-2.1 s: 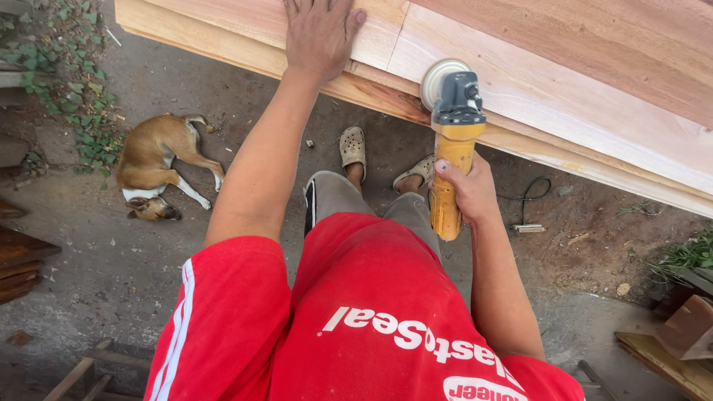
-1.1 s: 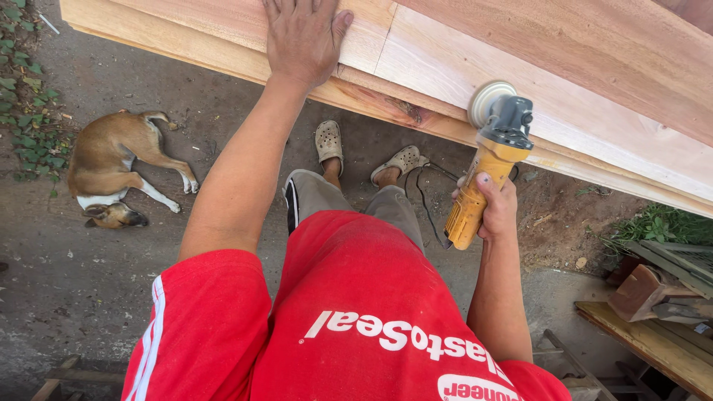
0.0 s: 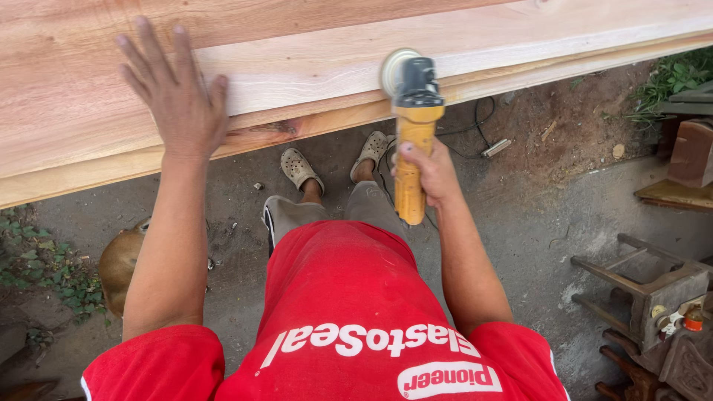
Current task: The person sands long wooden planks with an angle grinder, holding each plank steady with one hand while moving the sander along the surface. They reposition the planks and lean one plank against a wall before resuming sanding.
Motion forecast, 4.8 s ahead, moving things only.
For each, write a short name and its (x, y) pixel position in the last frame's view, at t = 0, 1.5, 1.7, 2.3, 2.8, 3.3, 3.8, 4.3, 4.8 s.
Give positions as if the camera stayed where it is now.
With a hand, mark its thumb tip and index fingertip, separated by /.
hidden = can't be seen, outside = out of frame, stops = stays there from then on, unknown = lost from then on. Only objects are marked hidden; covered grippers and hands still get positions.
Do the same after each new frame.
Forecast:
yellow angle grinder: (416, 131) (587, 95) (599, 94) (586, 125) (503, 120) (373, 121) (299, 121) (322, 114) (283, 124)
narrow pale wooden plank: (479, 42) (479, 42) (479, 42) (487, 29) (421, 5) (389, 27) (405, 27) (400, 25) (395, 26)
left hand: (222, 80)/(182, 32) (305, 113)/(235, 27) (308, 124)/(241, 31) (277, 104)/(265, 75) (298, 38)/(285, 6) (174, 82)/(140, 44) (173, 74)/(168, 47) (180, 68)/(170, 42) (161, 55)/(168, 36)
right hand: (405, 146)/(402, 141) (581, 98)/(566, 100) (590, 99)/(574, 99) (573, 158)/(552, 136) (499, 156)/(483, 135) (373, 152)/(368, 139) (303, 149)/(307, 134) (320, 143)/(325, 131) (280, 152)/(287, 139)

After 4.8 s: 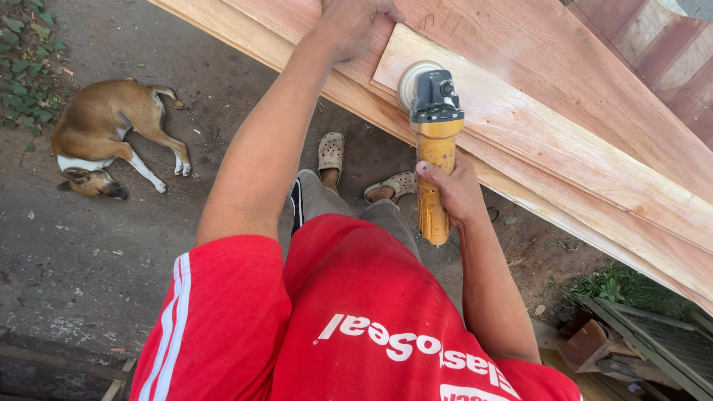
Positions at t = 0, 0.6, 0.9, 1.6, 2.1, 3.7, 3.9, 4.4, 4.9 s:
yellow angle grinder: (435, 147) (444, 152) (499, 171) (428, 104) (490, 141) (502, 195) (442, 167) (531, 208) (451, 168)
narrow pale wooden plank: (551, 145) (564, 147) (572, 154) (564, 147) (571, 153) (584, 161) (582, 163) (619, 183) (579, 172)
left hand: (384, 16)/(405, 10) (377, 14)/(402, 13) (389, 31)/(400, 17) (371, 88)/outside (366, 84)/outside (422, 49)/(426, 13) (423, 47)/(429, 7) (427, 51)/(430, 5) (418, 47)/outside
right hand: (417, 166)/(421, 157) (431, 170)/(434, 160) (487, 179)/(481, 175) (413, 126)/(417, 119) (475, 153)/(474, 150) (488, 196)/(480, 193) (433, 183)/(432, 174) (521, 212)/(512, 208) (441, 187)/(444, 176)

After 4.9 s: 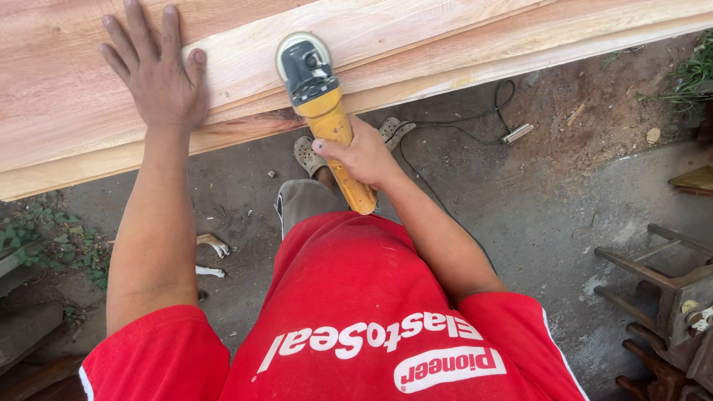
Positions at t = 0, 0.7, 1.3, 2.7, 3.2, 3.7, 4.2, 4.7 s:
yellow angle grinder: (325, 117) (497, 58) (430, 53) (452, 16) (341, 105) (399, 23) (372, 62) (354, 105)
narrow pale wooden plank: (418, 20) (409, 13) (464, 2) (334, 10) outside (303, 18) outside outside
left hand: (199, 47)/(171, 5) (197, 48)/(168, 8) (196, 52)/(168, 10) (159, 9)/outside (166, 19)/outside (140, 6)/outside (164, 20)/outside (163, 35)/outside
right hand: (327, 142)/(331, 127) (479, 68)/(475, 71) (414, 74)/(415, 67) (426, 36)/(415, 38) (348, 133)/(350, 125) (375, 64)/(375, 62) (367, 81)/(374, 78) (349, 128)/(353, 120)

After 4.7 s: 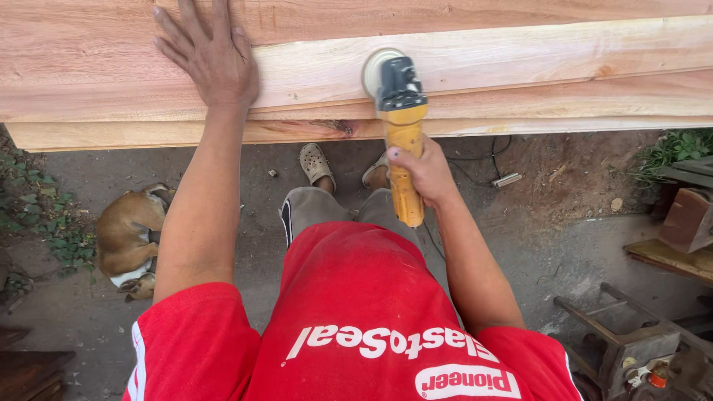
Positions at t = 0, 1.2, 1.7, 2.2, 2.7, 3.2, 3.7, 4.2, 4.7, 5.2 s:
yellow angle grinder: (402, 131) (440, 119) (396, 120) (487, 128) (342, 145) (432, 137) (348, 134) (474, 123) (542, 123) (519, 119)
narrow pale wooden plank: (501, 58) (484, 61) (469, 59) (449, 62) (401, 69) (336, 62) (380, 58) (391, 66) (411, 63) (432, 58)
left hand: (236, 29)/outside (324, 103)/(295, 37) (320, 113)/(298, 43) (300, 117)/(302, 49) (169, 128)/(167, 66) (141, 91)/(89, 58) (210, 55)/(160, 19) (239, 60)/(196, 16) (339, 23)/outside (314, 22)/outside
right hand: (395, 151)/(395, 144) (426, 132)/(424, 128) (389, 139)/(392, 130) (474, 136)/(468, 136) (335, 170)/(340, 152) (420, 155)/(421, 148) (343, 157)/(347, 143) (458, 136)/(457, 133) (528, 124)/(517, 127) (507, 130)/(503, 127)

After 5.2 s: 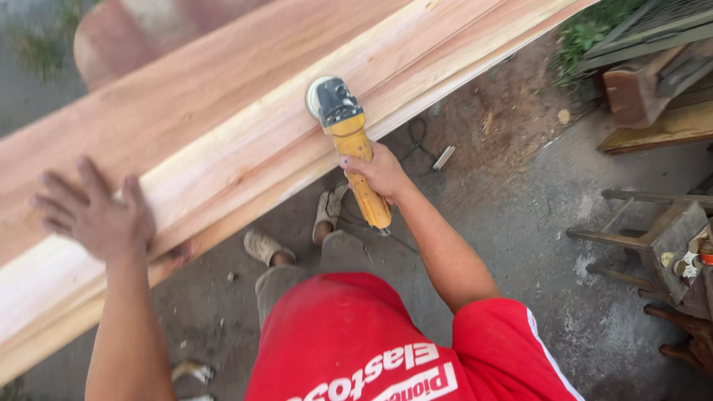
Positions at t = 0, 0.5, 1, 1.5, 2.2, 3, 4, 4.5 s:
yellow angle grinder: (350, 145) (414, 94) (348, 116) (316, 145) (370, 104) (427, 72) (382, 122) (408, 81)
narrow pale wooden plank: (262, 134) (302, 108) (346, 66) (324, 84) (304, 105) (296, 115) (291, 114) (290, 120)
left hand: (130, 176)/(79, 157) (124, 172)/(73, 158) (121, 172)/(75, 156) (122, 172)/(80, 158) (132, 175)/(83, 163) (144, 166)/(96, 152) (139, 165)/(90, 151) (147, 163)/(98, 149)
right hand: (343, 161)/(345, 156) (402, 96)/(399, 101) (344, 135)/(341, 128) (314, 169)/(316, 154) (363, 117)/(360, 116) (422, 78)/(418, 86) (379, 140)/(376, 136) (402, 95)/(401, 98)

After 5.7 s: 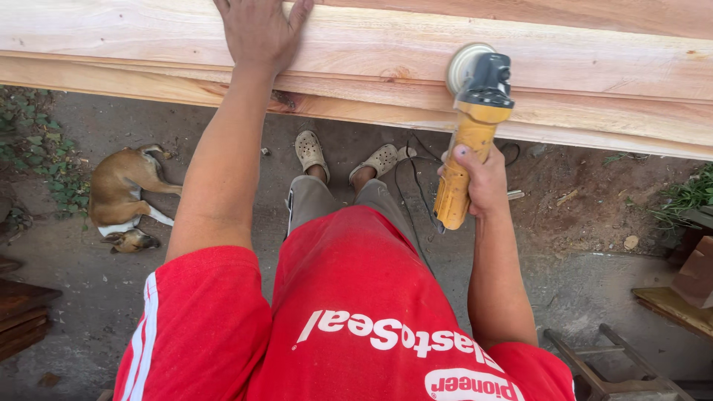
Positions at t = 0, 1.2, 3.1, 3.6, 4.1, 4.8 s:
yellow angle grinder: (474, 131) (365, 148) (444, 127) (432, 137) (365, 134) (402, 90)
narrow pale wooden plank: (379, 45) (398, 67) (338, 60) (321, 61) (304, 62) (292, 55)
left hand: (309, 5)/outside (249, 10)/outside (231, 3)/outside unknown
right hand: (459, 149)/(456, 145) (357, 172)/(364, 158) (428, 142)/(428, 135) (419, 158)/(422, 149) (365, 165)/(369, 153) (391, 107)/(398, 92)

